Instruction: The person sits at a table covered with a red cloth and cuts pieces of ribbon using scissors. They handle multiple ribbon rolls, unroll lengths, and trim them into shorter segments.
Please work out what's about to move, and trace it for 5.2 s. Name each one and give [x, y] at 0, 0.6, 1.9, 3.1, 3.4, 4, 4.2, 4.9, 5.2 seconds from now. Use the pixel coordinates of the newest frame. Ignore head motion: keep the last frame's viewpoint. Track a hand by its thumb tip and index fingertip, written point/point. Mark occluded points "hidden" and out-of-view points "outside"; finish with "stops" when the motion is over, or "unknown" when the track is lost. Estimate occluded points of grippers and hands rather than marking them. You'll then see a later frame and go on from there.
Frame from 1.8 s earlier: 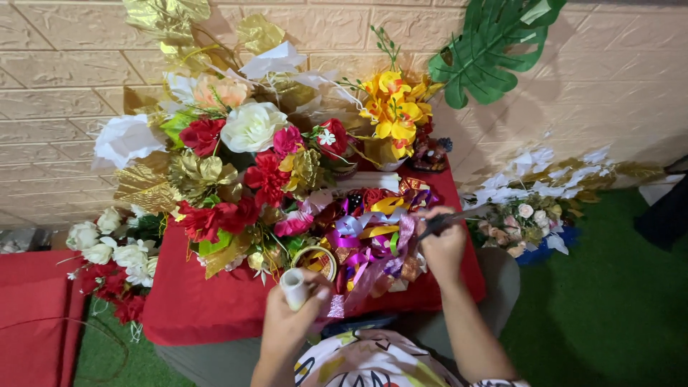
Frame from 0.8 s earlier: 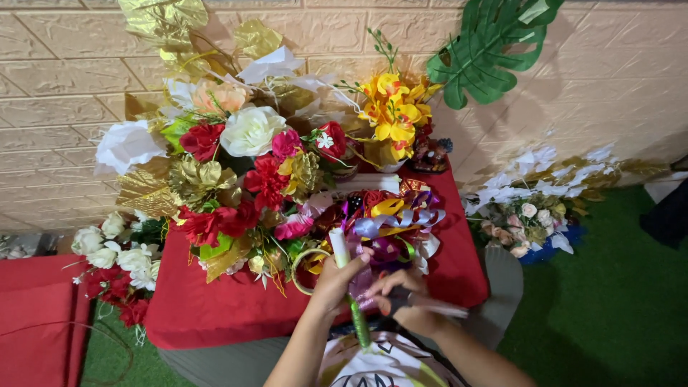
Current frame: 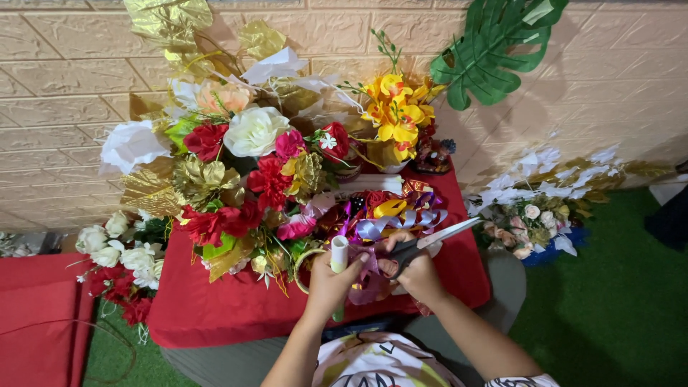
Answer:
scissors with black and red handles: [427, 241] [418, 227] [459, 206] [444, 282] [426, 293] [411, 302] [415, 297] [465, 244] [405, 249]
white and green paper stick: [339, 274] [330, 271] [321, 275] [367, 304] [361, 297] [331, 278] [326, 275] [340, 282] [358, 283]
pink glitter ribbon: [368, 279] [357, 269] [386, 248] [390, 276] [379, 280] [361, 280] [364, 284] [357, 298] [364, 306]
left hand: [375, 258]/[362, 267] [361, 252]/[357, 253] [351, 260]/[355, 255] [386, 272]/[377, 288] [376, 263]/[369, 275] [347, 249]/[352, 246] [344, 250]/[350, 245] [373, 272]/[370, 276] [387, 289]/[376, 294]
right hand: [379, 258]/[391, 248] [382, 250]/[386, 247] [411, 218]/[418, 212] [401, 271]/[407, 271] [385, 283]/[392, 285] [383, 295]/[389, 297] [388, 294]/[395, 295] [436, 271]/[439, 262] [393, 281]/[396, 272]

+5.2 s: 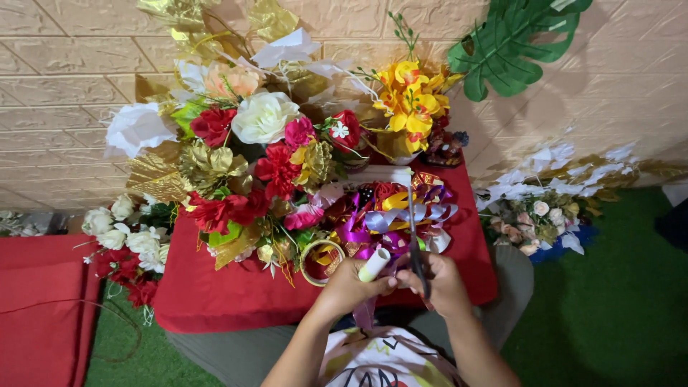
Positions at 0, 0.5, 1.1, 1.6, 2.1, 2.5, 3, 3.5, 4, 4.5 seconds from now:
scissors with black and red handles: [414, 242] [421, 238] [426, 241] [432, 240] [434, 244] [417, 285] [414, 293] [408, 289] stops
white and green paper stick: [365, 275] [352, 271] [350, 271] [356, 273] [351, 271] [336, 270] [342, 270] stops
pink glitter ribbon: [371, 299] [368, 292] [371, 275] [377, 277] [360, 296] [349, 297] stops
left hand: [395, 283]/[384, 287] [385, 268]/[382, 265] [376, 266]/[373, 263] [388, 271]/[387, 270] [385, 268]/[382, 266] [370, 256]/[368, 259] [376, 261]/[359, 274] [379, 264]/[367, 275] [377, 262]/[363, 274] [377, 262]/[359, 275]
right hand: [400, 275]/[404, 265] [398, 265]/[399, 263] [400, 267]/[401, 265] [405, 266]/[405, 262] [406, 270]/[407, 269] [419, 308]/[416, 306] [412, 312]/[411, 311] [408, 312]/[411, 310] stops

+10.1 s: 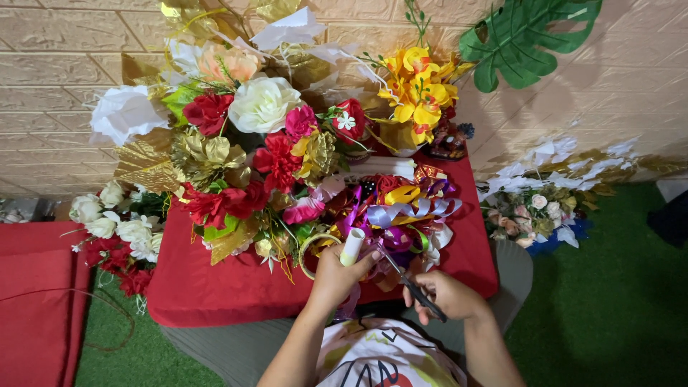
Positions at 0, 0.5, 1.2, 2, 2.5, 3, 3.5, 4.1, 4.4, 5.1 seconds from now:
scissors with black and red handles: [409, 282] [405, 279] [482, 242] [467, 251] stops
white and green paper stick: [345, 264] [347, 265] [333, 266] [353, 275] [355, 279] [369, 283] [366, 281] [366, 275] [369, 271] [353, 285]
pink glitter ribbon: [351, 296] [352, 296] [350, 291] [374, 267] [379, 253] [408, 259] [399, 284] [394, 279] [391, 276] [396, 261]
left hand: [378, 255]/[363, 266] [378, 255]/[361, 267] [368, 250]/[365, 248] [384, 256]/[382, 260] [383, 254]/[379, 250] [361, 256]/[365, 242] [386, 269]/[388, 248] [385, 260]/[388, 269] [377, 254]/[377, 278] [353, 250]/[347, 239]
right hand: [406, 305]/[408, 306] [406, 310]/[409, 305] [470, 270]/[484, 260] [421, 268]/[423, 256] [384, 262]/[381, 252] [423, 244]/[425, 234] [416, 253]/[413, 246] [391, 257]/[400, 239] [390, 259]/[402, 240] [403, 250]/[410, 228]

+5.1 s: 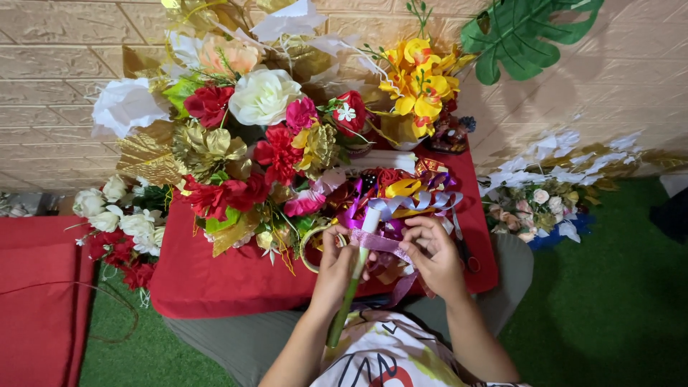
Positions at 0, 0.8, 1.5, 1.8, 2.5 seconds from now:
white and green paper stick: [353, 277] [344, 278] [285, 292] [302, 289] [291, 287]
pink glitter ribbon: [396, 254] [391, 254] [398, 258] [420, 224] [395, 186]
left hand: [353, 242]/[347, 232] [344, 250]/[349, 241] [281, 267]/[285, 262] [303, 269]/[308, 261] [287, 263]/[293, 251]
right hand: [403, 243]/[409, 221] [404, 264]/[400, 246] [510, 248]/[500, 254] [531, 180]/[521, 197] [432, 179]/[441, 167]

